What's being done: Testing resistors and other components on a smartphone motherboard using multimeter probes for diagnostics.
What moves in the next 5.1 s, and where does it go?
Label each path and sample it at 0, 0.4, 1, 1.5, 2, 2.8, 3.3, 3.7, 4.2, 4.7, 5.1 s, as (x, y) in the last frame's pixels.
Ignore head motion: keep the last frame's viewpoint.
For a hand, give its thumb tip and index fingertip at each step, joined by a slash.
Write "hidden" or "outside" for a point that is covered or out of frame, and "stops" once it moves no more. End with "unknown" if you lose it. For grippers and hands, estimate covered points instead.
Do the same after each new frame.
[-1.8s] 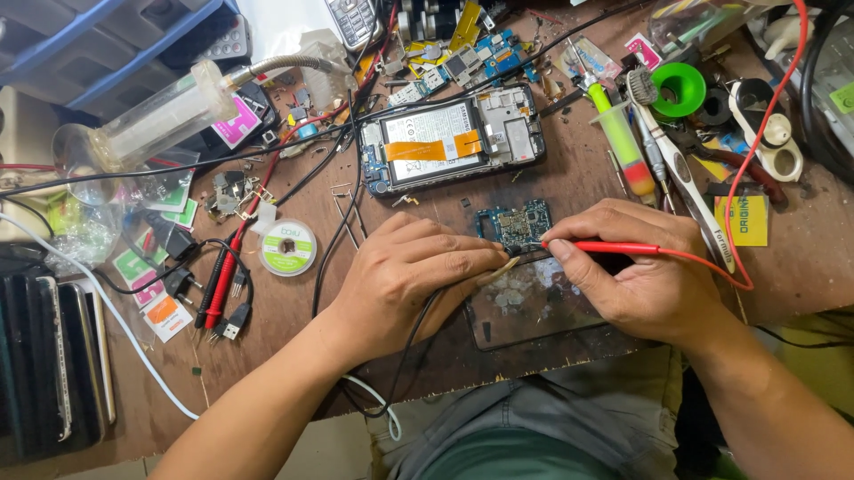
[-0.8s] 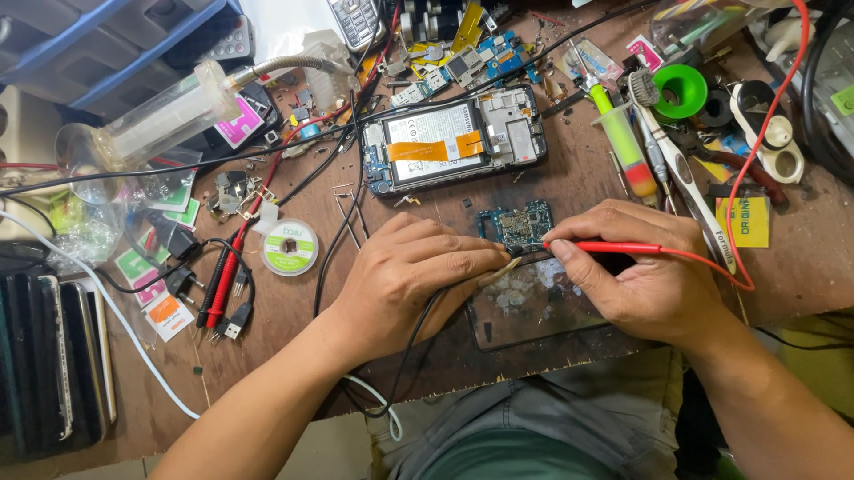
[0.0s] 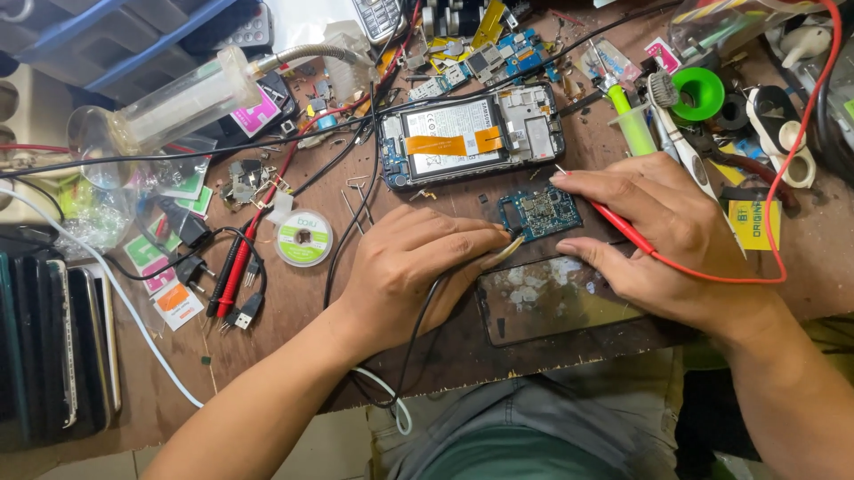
red multimeter probe: (614, 219) (614, 212) (632, 229) (650, 233) (657, 207) (620, 221) (636, 244) (623, 236) (617, 238) stops
left hand: (492, 255)/(503, 243) (497, 256)/(500, 248) (491, 252)/(488, 246) (488, 250)/(485, 244) (484, 251)/(487, 243) (488, 262)/(494, 250) (503, 264)/(516, 253) stops
right hand: (558, 249)/(562, 181) (563, 237)/(561, 179) (563, 250)/(574, 188) (573, 219)/(582, 200) (577, 206)/(592, 181) (565, 201)/(563, 188) (579, 233)/(573, 222) (571, 228)/(564, 231) stops

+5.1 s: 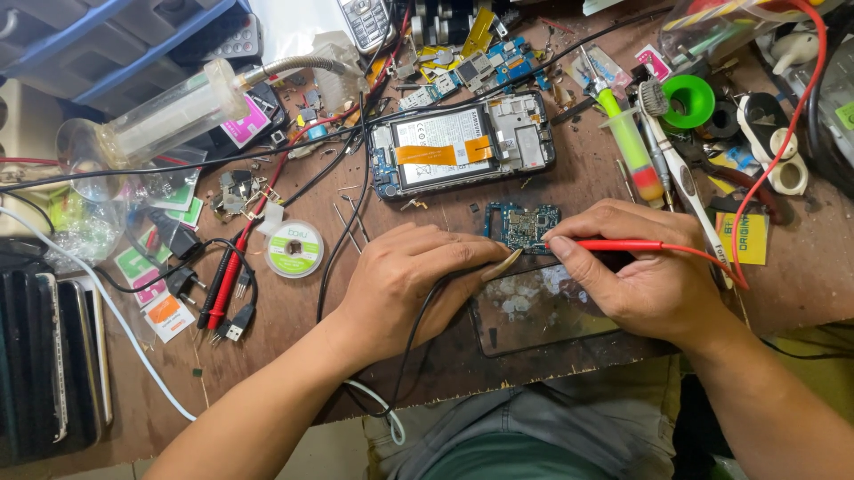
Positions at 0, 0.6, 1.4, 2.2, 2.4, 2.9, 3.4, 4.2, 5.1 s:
black multimeter probe with yellowish tip: (484, 269) (482, 269) (481, 271) (473, 261) (466, 256) (463, 253) (467, 259) stops
left hand: (494, 268)/(504, 257) (487, 268)/(505, 258) (489, 270)/(507, 259) (478, 262)/(492, 248) (472, 254)/(484, 246) (476, 253)/(479, 247) (481, 259)/(480, 250) stops

